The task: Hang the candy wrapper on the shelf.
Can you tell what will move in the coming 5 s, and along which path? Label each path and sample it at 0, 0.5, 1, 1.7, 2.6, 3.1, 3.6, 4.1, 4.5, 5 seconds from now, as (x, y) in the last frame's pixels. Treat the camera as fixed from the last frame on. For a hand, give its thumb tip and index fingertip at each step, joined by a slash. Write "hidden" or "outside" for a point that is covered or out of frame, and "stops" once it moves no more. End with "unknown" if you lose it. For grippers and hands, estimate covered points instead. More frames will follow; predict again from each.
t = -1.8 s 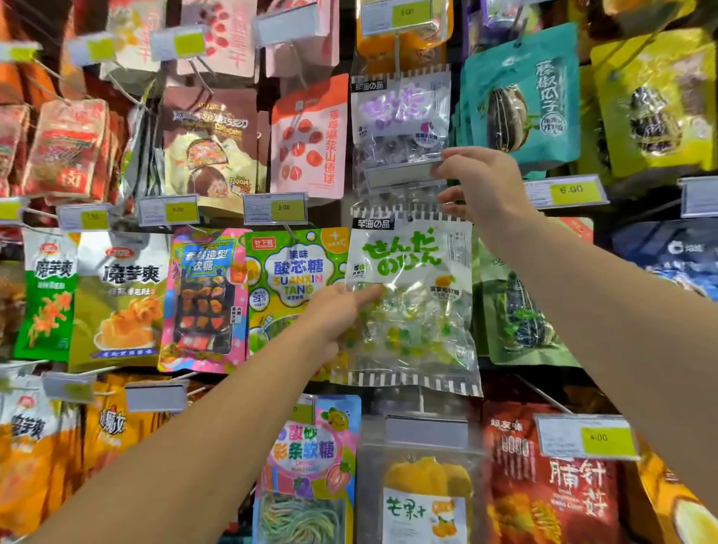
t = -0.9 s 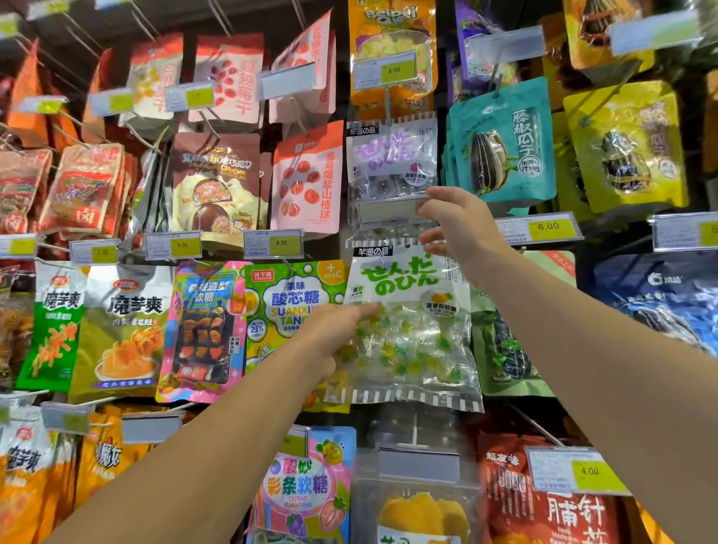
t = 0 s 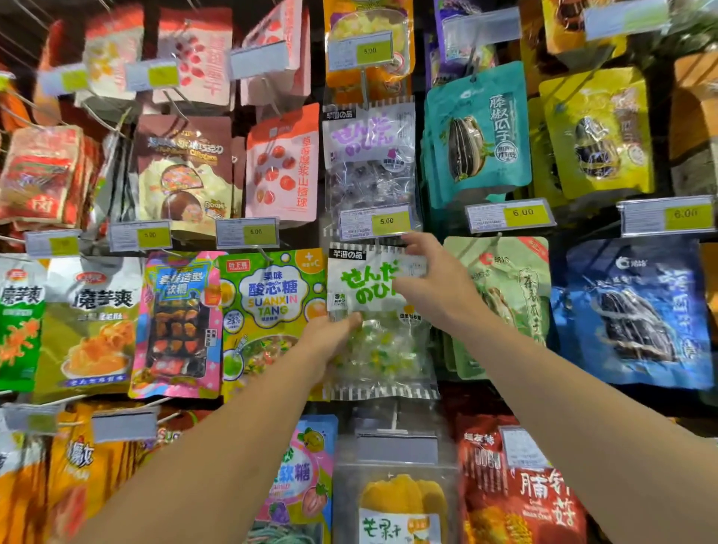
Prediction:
left hand: (365, 307)/(344, 320) (324, 340)/(314, 329) outside unknown
right hand: (397, 275)/(402, 233) (354, 363)/(356, 334) outside unknown

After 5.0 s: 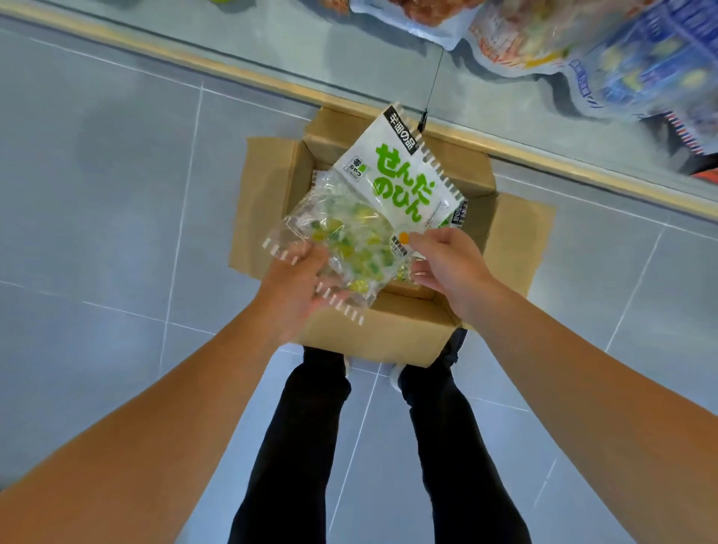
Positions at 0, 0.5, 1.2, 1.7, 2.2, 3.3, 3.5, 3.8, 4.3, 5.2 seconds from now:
clear candy bag with green lettering: (368, 213) (593, 171) hidden hidden hidden hidden hidden hidden hidden hidden
left hand: (332, 252)/(327, 261) (413, 276)/(376, 254) unknown
right hand: (404, 233)/(416, 238) (576, 232)/(575, 192) unknown

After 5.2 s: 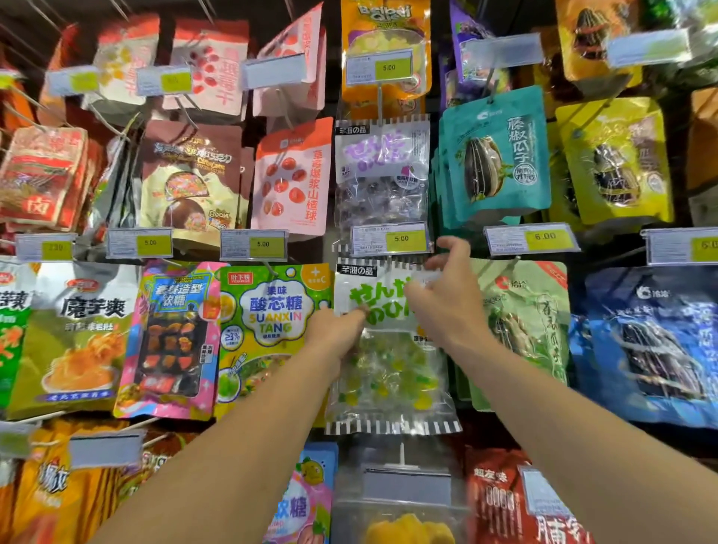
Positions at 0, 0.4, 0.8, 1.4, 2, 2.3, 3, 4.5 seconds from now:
clear candy bag with green lettering: (389, 345) (378, 334) (380, 338) (358, 342) hidden hidden hidden hidden
left hand: (371, 302)/(349, 314) (362, 345)/(336, 333) (351, 371)/(331, 343) outside/(155, 514) unknown
right hand: (410, 280)/(433, 240) (383, 387)/(380, 336) (386, 399)/(387, 348) outside/(220, 514) unknown

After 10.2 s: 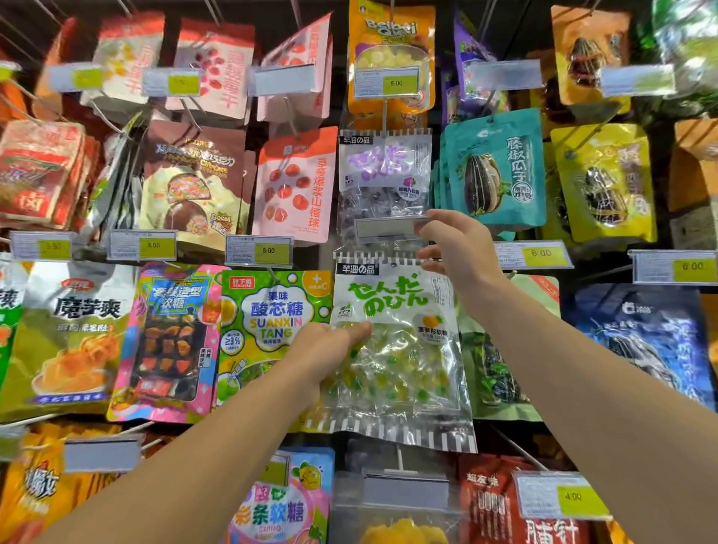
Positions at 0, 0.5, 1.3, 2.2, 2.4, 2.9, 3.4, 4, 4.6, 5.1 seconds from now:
clear candy bag with green lettering: (395, 350) (393, 351) (383, 352) (315, 416) stops
hinged price tag holder with yellow label: (392, 228) (390, 227) (392, 250) hidden hidden hidden hidden hidden hidden hidden
left hand: (371, 319)/(346, 329) (369, 320)/(341, 329) (357, 371)/(338, 373) outside outside unknown
right hand: (421, 231)/(423, 215) (416, 233)/(419, 214) (394, 341)/(408, 315) outside outside unknown

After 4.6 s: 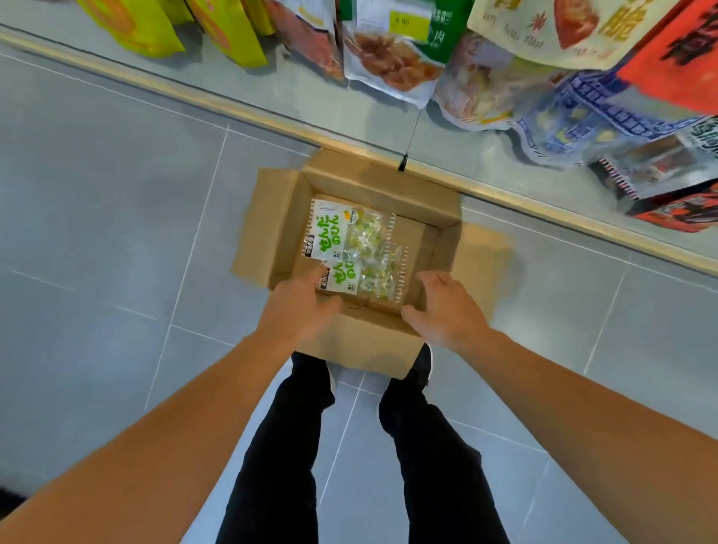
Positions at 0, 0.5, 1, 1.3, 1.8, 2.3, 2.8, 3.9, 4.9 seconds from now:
clear candy bag with green lettering: (349, 232) (349, 232) (348, 234) (350, 247) (351, 262) (410, 297) hidden hidden hidden
left hand: (336, 298)/(332, 267) (351, 265)/(341, 251) (340, 248)/(341, 258) (351, 252)/(349, 250) (326, 279)/(335, 258) (363, 370)/(372, 333) unknown
right hand: (404, 306)/(419, 273) (385, 261)/(393, 256) (375, 256)/(375, 255) (380, 284)/(382, 284) (371, 264)/(367, 249) (476, 286)/(474, 282) unknown

